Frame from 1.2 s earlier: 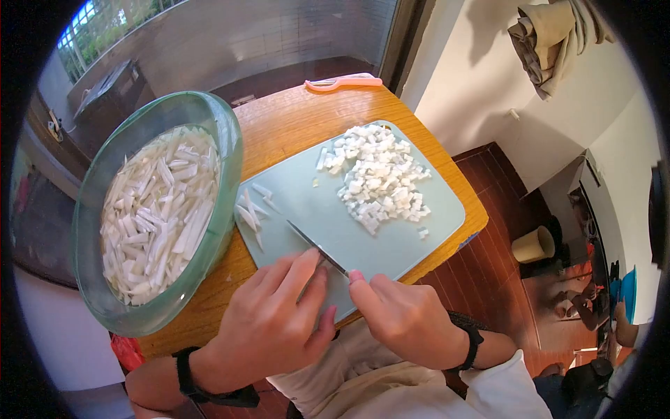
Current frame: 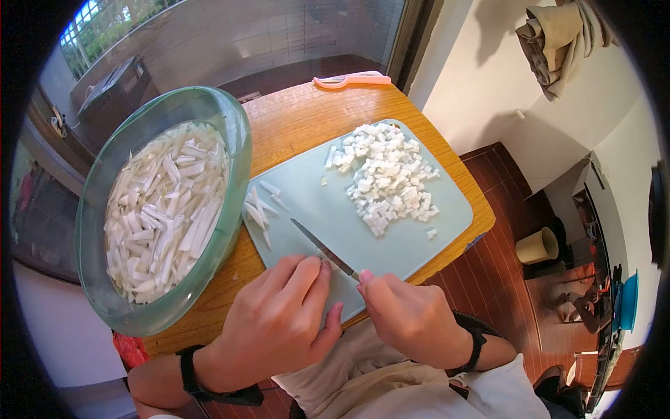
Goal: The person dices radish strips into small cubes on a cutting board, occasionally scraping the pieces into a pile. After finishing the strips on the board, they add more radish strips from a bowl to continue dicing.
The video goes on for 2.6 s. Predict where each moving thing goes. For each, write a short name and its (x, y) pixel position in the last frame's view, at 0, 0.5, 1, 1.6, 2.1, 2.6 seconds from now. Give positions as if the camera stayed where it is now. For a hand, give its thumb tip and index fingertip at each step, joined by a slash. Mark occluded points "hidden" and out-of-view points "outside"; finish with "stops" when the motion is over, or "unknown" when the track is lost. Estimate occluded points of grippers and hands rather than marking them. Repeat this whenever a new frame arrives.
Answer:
small kitchen knife: (337, 261) (339, 262) (368, 238) (374, 243) (384, 239) (426, 242)
left hand: (326, 310)/(323, 272) (325, 307)/(324, 269) (330, 305)/(338, 259) (333, 300)/(337, 264) (341, 317)/(323, 323) (343, 310)/(351, 284)
right hand: (372, 303)/(362, 274) (369, 295)/(364, 274) (389, 266)/(402, 258) (392, 272)/(405, 266) (409, 262)/(415, 254) (455, 252)/(457, 241)

